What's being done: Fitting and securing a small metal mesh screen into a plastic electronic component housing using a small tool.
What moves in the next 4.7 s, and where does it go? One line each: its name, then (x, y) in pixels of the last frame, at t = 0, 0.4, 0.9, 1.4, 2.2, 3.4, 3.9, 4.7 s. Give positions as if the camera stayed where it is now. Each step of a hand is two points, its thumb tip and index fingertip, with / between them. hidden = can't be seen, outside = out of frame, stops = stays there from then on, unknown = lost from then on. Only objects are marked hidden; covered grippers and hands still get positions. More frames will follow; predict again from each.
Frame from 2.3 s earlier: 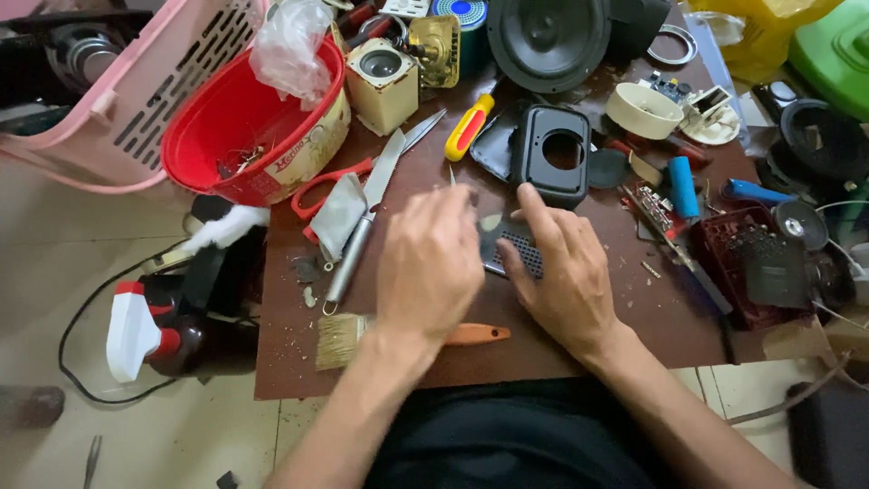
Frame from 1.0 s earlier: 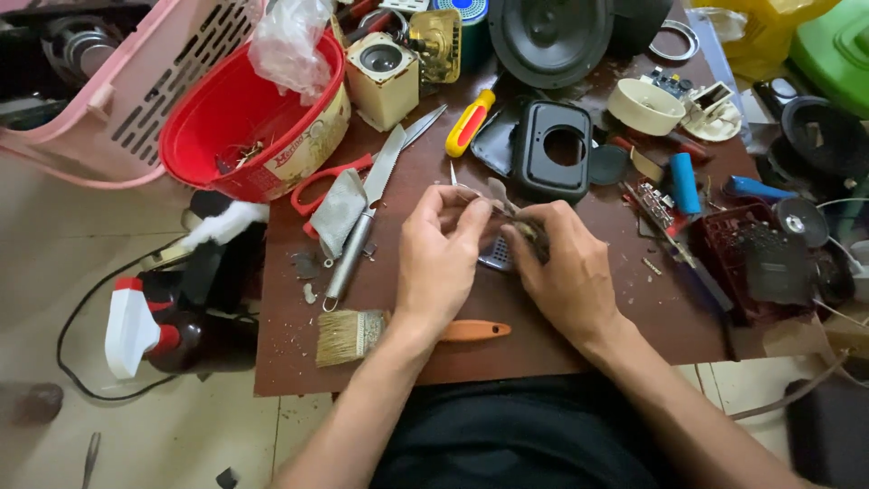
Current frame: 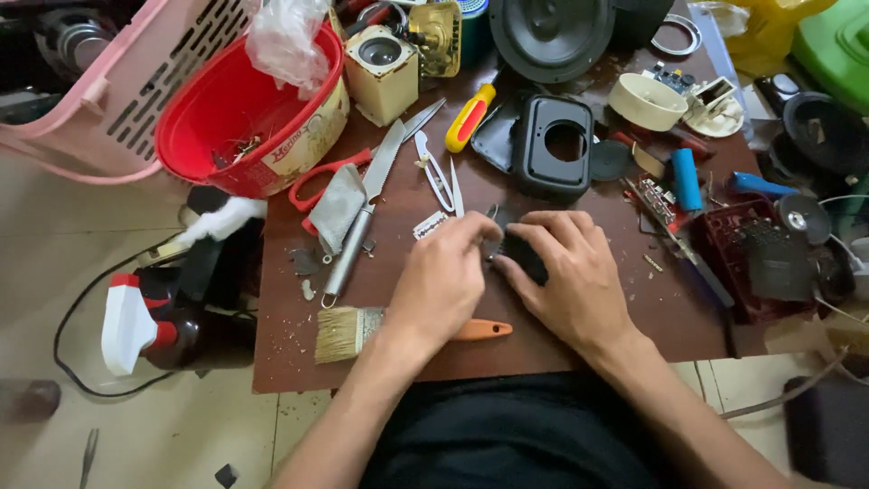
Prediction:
thin metal tweezers: (489, 224) (478, 231) (465, 220) (471, 250) (490, 251) hidden hidden hidden
flat pointed metal strip: (456, 193) (447, 176) (431, 169) (437, 173) stops
left hand: (470, 239)/(501, 239) (452, 234)/(469, 209) (487, 218)/(484, 214) (485, 254)/(470, 254) (510, 262)/(503, 223) (487, 271)/(488, 275) (488, 263)/(487, 268) (493, 255)/(486, 267)
right hand: (504, 259)/(511, 229) (506, 254)/(512, 237) (491, 264)/(503, 246) (492, 264)/(497, 228) stops

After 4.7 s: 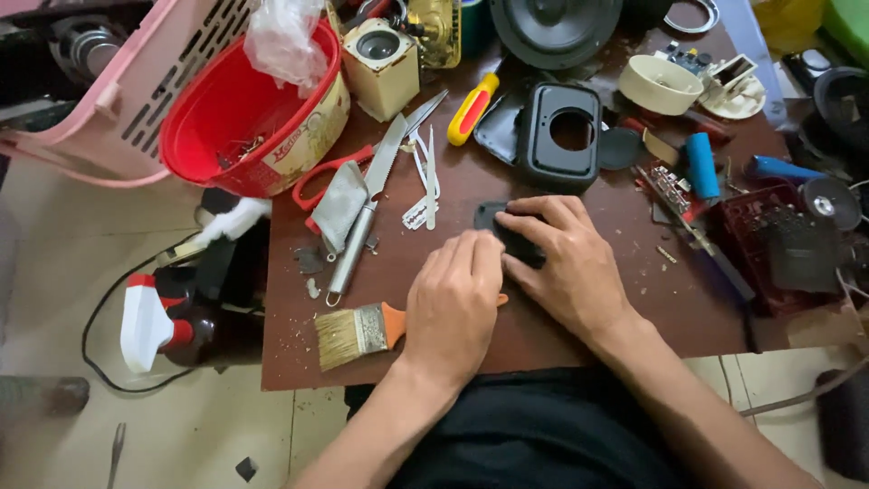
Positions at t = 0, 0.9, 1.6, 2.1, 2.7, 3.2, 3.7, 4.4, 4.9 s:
black perforated plastic cover: (508, 234) (523, 210) (511, 219) (516, 241) (498, 220) (505, 218) (516, 207) (519, 216) (521, 216)
orange-handled paintbrush: (394, 323) (394, 323) (394, 323) (401, 307) (388, 289) (374, 293) stops
double-edge razor blade: (418, 213) (418, 213) hidden hidden hidden (466, 205) (505, 198) (510, 187) (506, 186)
left hand: (497, 248)/(491, 260) (433, 205)/(416, 186) (416, 216)/(413, 214) (417, 232)/(421, 217) (407, 225)/(401, 212) (472, 222)/(468, 203) (505, 202)/(504, 202) (514, 192)/(504, 196) (508, 189)/(501, 196)
right hand: (502, 260)/(502, 222) (508, 229)/(525, 187) (496, 241)/(531, 173) (536, 202)/(536, 193) (536, 210)/(541, 185) (533, 214)/(535, 188) (539, 214)/(518, 179) (538, 218)/(517, 185) (542, 221)/(522, 193)

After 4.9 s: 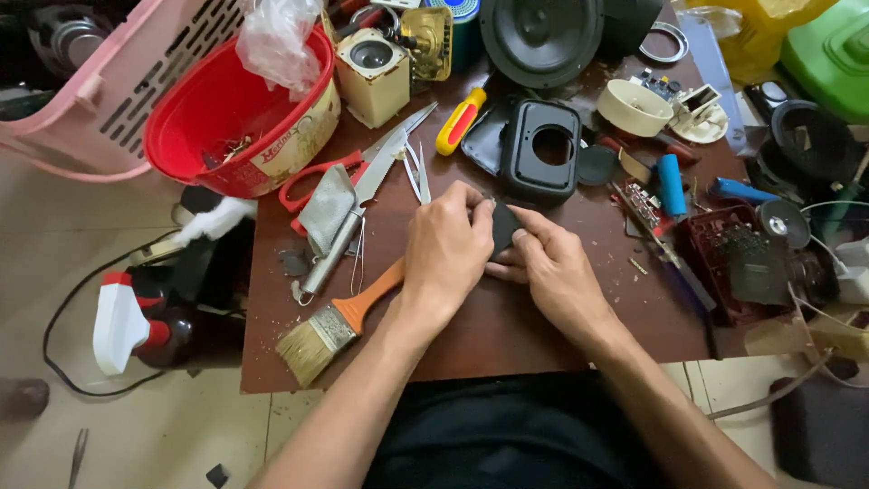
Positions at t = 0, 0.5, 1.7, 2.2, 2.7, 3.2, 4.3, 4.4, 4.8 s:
black perforated plastic cover: (500, 230) (494, 232) (499, 229) (498, 230) (499, 231) (493, 231) (477, 267) stops
double-edge razor blade: (486, 201) (485, 196) (488, 197) (488, 200) (491, 205) (486, 198) (443, 219) (439, 214) (447, 211)
left hand: (488, 203)/(481, 210) (487, 199)/(480, 206) (488, 199)/(480, 211) (487, 204)/(479, 212) (490, 209)/(482, 214) (486, 202)/(478, 207) (441, 221)/(440, 224) (438, 216)/(435, 220) (448, 212)/(442, 212)
right hand: (520, 235)/(502, 207) (517, 234)/(498, 207) (516, 234)/(496, 208) (518, 231)/(497, 210) (518, 230)/(498, 205) (515, 230)/(495, 210) (513, 230)/(494, 223) (522, 230)/(504, 216) (514, 227)/(498, 213)

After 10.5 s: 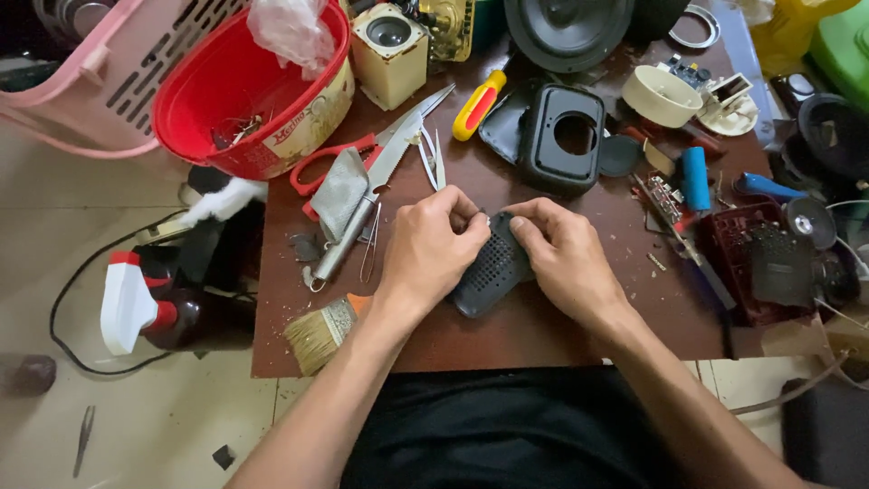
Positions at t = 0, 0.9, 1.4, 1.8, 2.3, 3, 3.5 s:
black perforated plastic cover: (490, 264) (491, 263) (492, 263) (492, 249) (535, 238) stops
double-edge razor blade: (485, 219) (488, 218) (485, 219) (450, 188) (470, 206) (485, 210) (490, 217)
left hand: (479, 217)/(476, 222) (483, 215)/(477, 219) (479, 218)/(474, 222) (449, 190)/(444, 197) (469, 204)/(466, 208) (482, 218)/(484, 215) (488, 217)/(484, 233)
right hand: (517, 221)/(503, 211) (515, 220)/(503, 208) (517, 218)/(503, 207) (498, 245)/(524, 191) (538, 202)/(532, 207) (534, 210)/(539, 203) (528, 206)/(562, 231)

